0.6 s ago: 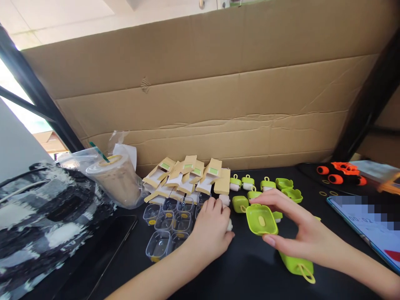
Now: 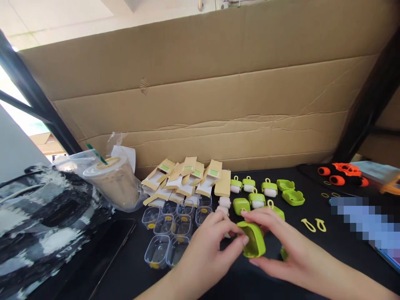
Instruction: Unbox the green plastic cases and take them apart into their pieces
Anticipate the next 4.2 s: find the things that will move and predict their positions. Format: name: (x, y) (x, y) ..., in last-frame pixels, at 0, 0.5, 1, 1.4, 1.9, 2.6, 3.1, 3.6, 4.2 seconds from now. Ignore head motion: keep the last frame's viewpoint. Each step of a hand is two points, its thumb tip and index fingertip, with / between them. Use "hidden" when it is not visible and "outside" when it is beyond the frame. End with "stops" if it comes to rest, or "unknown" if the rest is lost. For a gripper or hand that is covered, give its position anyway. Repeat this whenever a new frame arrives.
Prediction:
green plastic case shell: (252, 239) (242, 244) (249, 251) (246, 247) (244, 247) (253, 258) (246, 247) (249, 243) (249, 243)
yellow plastic loop: hidden hidden hidden hidden hidden hidden (236, 222) (267, 200) (300, 222)
left hand: (242, 239)/(245, 241) (247, 247)/(244, 241) (253, 258)/(250, 249) (247, 248)/(247, 246) (241, 254)/(246, 250) (239, 250)/(243, 250) (232, 224)/(231, 224) (245, 244)/(241, 228) (243, 249)/(244, 255)
right hand: (257, 252)/(244, 217) (254, 246)/(251, 244) (255, 246)/(261, 258) (253, 250)/(260, 261) (255, 267)/(243, 230) (264, 267)/(240, 245) (261, 262)/(244, 241) (275, 207)/(270, 206) (286, 195)/(284, 200)

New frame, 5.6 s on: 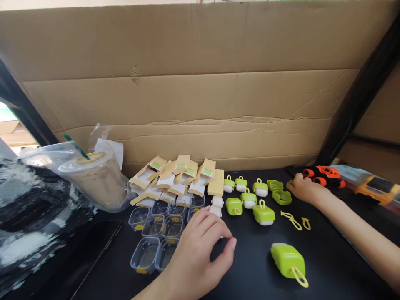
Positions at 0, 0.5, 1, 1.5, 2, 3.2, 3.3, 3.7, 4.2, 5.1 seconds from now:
green plastic case shell: (234, 206) (234, 206) (237, 213) (232, 229) (232, 247) (252, 215) (248, 217) (252, 211) (249, 209) (236, 243)
white roller: hidden hidden (228, 216) (228, 241) (228, 259) (230, 245) (224, 236) (230, 249) (227, 251) (217, 251)
yellow plastic loop: (237, 212) (237, 212) (250, 211) (235, 217) hidden (263, 214) (259, 215) (264, 211) (259, 219) (250, 238)
left hand: (228, 239)/(232, 246) (233, 241)/(229, 243) (239, 245)/(225, 207) (247, 247)/(229, 224) (252, 266)/(227, 232) (252, 282)/(233, 232) (247, 260)/(231, 231) (240, 273)/(239, 245) (237, 272)/(238, 245) (245, 256)/(239, 244)

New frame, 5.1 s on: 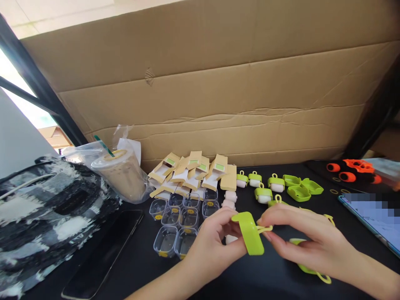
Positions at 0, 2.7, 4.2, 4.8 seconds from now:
green plastic case shell: (250, 232) (256, 232) (275, 169) (275, 169)
green plastic case shell: (305, 260) (305, 260) hidden (268, 246)
white roller: hidden (293, 240) hidden (260, 256)
yellow plastic loop: (264, 228) hidden (317, 206) (317, 206)
left hand: (259, 245)/(253, 234) (262, 255)/(247, 230) (256, 239)/(253, 230) (267, 244)/(260, 238)

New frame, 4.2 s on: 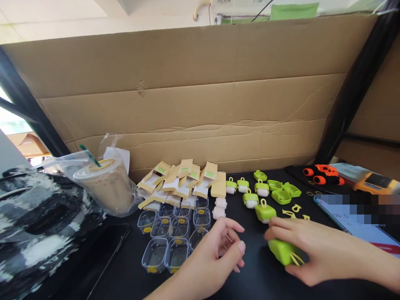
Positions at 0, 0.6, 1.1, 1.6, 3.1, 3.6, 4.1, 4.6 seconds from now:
green plastic case shell: hidden (254, 248) (251, 266) (258, 265) (274, 237) (261, 231) (257, 234) (259, 243)
white roller: hidden (249, 260) (246, 278) (244, 277) (242, 214) (235, 215) stops
yellow plastic loop: hidden hidden hidden hidden hidden (247, 226) (242, 232) (244, 244)
left hand: (244, 244)/(242, 235) (253, 247)/(249, 243) (257, 262)/(241, 225) (246, 255)/(243, 236) (241, 221)/(243, 212) (250, 218)/(251, 224) (252, 236)/(243, 229) (247, 247)/(244, 249)

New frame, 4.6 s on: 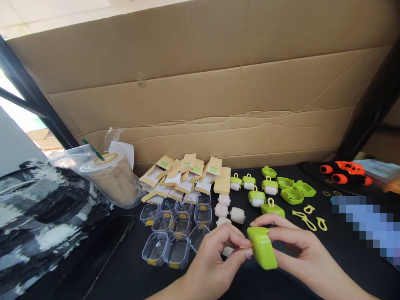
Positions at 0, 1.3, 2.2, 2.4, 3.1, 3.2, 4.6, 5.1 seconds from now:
green plastic case shell: (262, 247) (256, 252) (287, 171) (289, 173) stops
green plastic case shell: (273, 211) (273, 211) (273, 211) (273, 211) (273, 211) (273, 211) (256, 271) (250, 277)
yellow plastic loop: (246, 247) (273, 240) hidden hidden (328, 235) stops
yellow plastic loop: (271, 203) (271, 203) (271, 203) (271, 203) (271, 203) (271, 203) (255, 245) (253, 254)
left hand: (249, 250)/(246, 252) (262, 286)/(251, 238) (253, 281)/(259, 241) (251, 278)/(261, 250) (254, 287)/(265, 279) (255, 287)/(266, 280) (262, 279)/(248, 232) (263, 288)/(252, 237)
right hand: (259, 248)/(253, 248) (271, 263)/(255, 238) (280, 161)/(280, 160) (294, 159)/(292, 159) (304, 219)/(300, 214) (289, 214)/(289, 208) unknown

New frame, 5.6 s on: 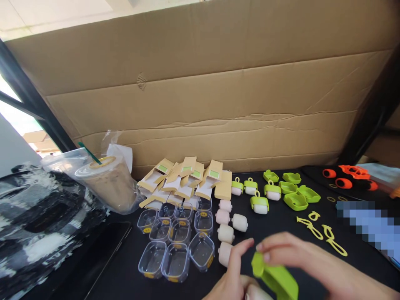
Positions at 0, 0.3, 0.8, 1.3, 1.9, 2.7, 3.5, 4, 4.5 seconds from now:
green plastic case shell: (261, 255) (265, 237) (263, 241) (266, 232) (267, 243) (258, 251) (271, 282) stops
white roller: (256, 294) (247, 261) (242, 244) (247, 247) hidden hidden (244, 246) stops
yellow plastic loop: hidden hidden hidden hidden (250, 239) (247, 253) hidden hidden hidden
left hand: outside/(251, 248) (270, 289)/(250, 249) (256, 267)/(238, 233) (260, 264)/(251, 239) (255, 261)/(250, 247) (244, 244)/(235, 254) (253, 274)/(240, 291) (253, 279)/outside unknown

